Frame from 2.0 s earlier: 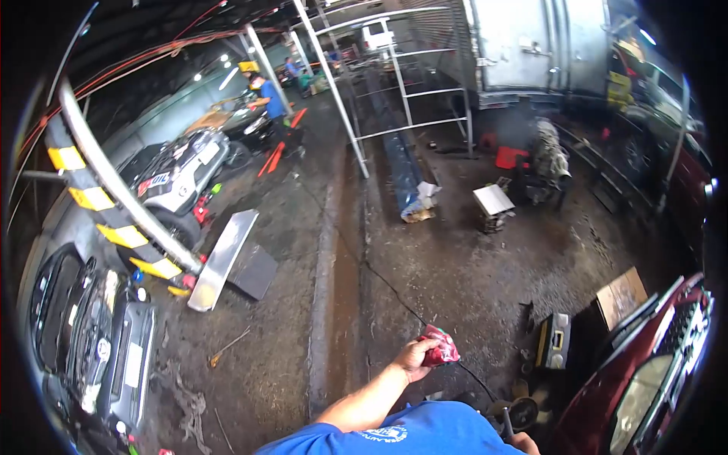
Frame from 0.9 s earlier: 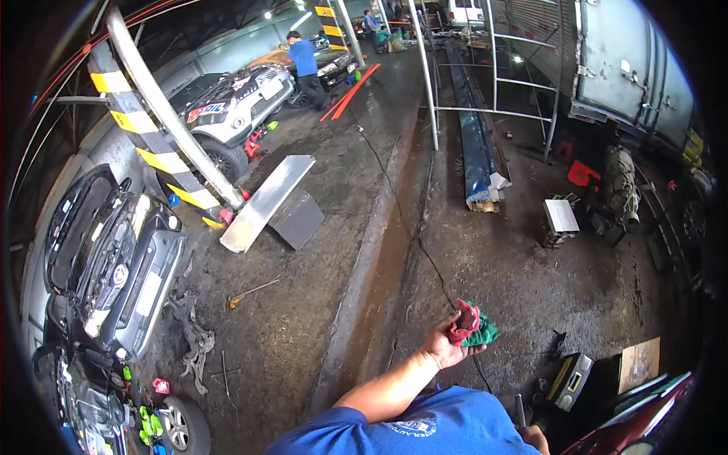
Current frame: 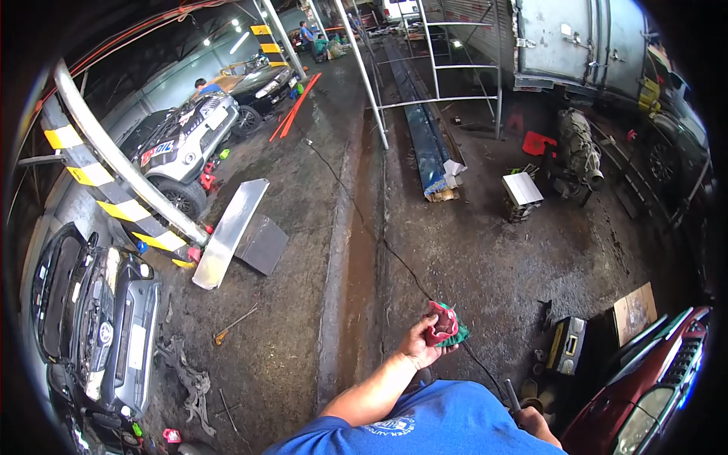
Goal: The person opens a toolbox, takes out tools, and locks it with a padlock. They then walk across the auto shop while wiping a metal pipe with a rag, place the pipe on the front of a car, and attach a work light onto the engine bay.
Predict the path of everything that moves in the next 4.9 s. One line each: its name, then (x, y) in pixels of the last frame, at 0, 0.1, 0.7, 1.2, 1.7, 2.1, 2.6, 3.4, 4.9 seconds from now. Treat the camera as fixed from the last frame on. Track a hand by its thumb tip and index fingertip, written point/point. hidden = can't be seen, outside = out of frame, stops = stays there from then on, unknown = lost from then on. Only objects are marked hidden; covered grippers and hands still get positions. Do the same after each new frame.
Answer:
red and green rag: (445, 326) (444, 326) (451, 324) (438, 329) (442, 338) (451, 346) (460, 352) (465, 356) (548, 293)
metal pipe: hidden hidden hidden hidden (504, 400) (503, 406) (510, 410) (507, 414) (562, 325)
left hand: (434, 315)/(450, 311) (435, 315)/(449, 311) (449, 313)/(455, 312) (435, 311)/(441, 313) (445, 320)/(452, 322) (455, 330)/(460, 333) (465, 337)/(470, 338) (472, 343)/(475, 344) (557, 282)/(558, 284)

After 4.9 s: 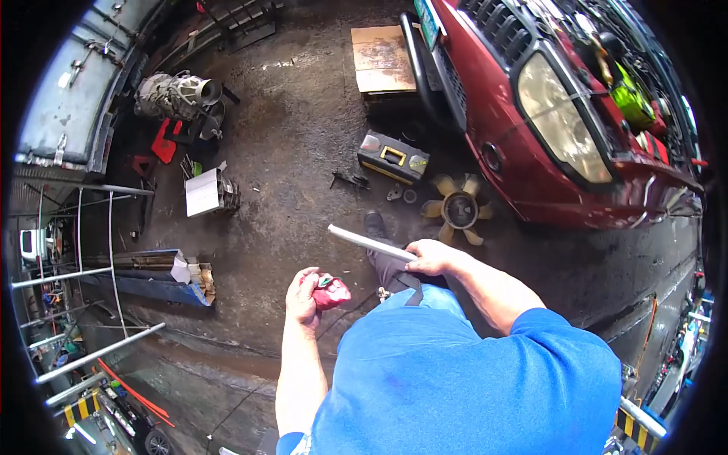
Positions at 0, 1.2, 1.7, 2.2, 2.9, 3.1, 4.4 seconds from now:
red and green rag: (330, 292) (286, 71) (291, 85) (304, 35) outside outside outside
metal pipe: (375, 245) (355, 86) (354, 98) (356, 20) outside outside outside
left hand: (315, 273)/(319, 268) (291, 58)/(296, 59) (297, 74)/(301, 75) (309, 26)/(314, 28) outside outside outside
right hand: (410, 266)/(409, 254) (349, 112)/(359, 119) (344, 121)/(354, 132) (348, 33)/(351, 43) outside outside (548, 10)/(556, 12)

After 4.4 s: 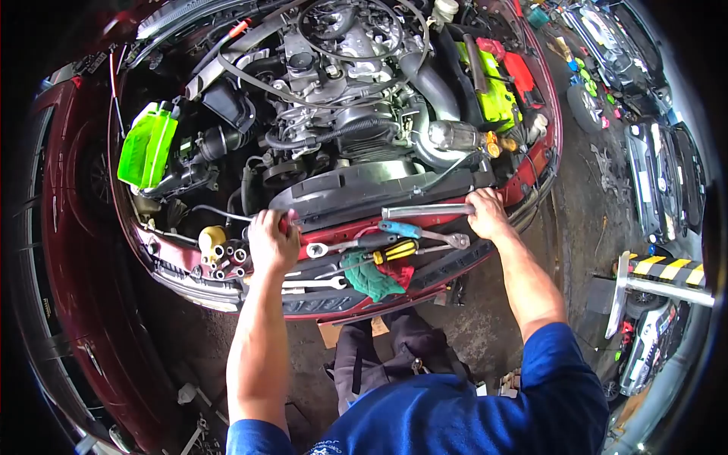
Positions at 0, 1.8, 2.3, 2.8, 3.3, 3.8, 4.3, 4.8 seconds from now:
red and green rag: (288, 223) hidden hidden hidden (302, 197) (287, 188) hidden hidden
metal pipe: (430, 210) (452, 210) stops
corded work light with orange handle: (475, 140) (475, 140) (477, 140) (479, 141) (479, 126) (546, 187) (541, 296) (537, 255)

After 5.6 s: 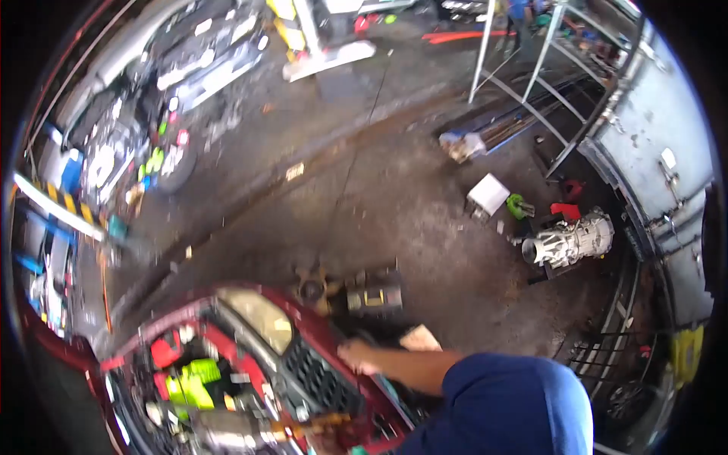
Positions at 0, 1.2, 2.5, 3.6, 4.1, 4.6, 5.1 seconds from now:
corded work light with orange handle: (262, 431) (306, 447) (272, 410) outside outside outside outside
left hand: (324, 423)/(319, 408) outside/(364, 431) (322, 431)/(317, 409) outside/(298, 445) outside outside outside
right hand: (339, 348)/(344, 356) outside (366, 365)/(365, 361) (382, 346)/(380, 341) (338, 355)/(336, 349) (317, 388)/(316, 382) (321, 398)/(319, 392)

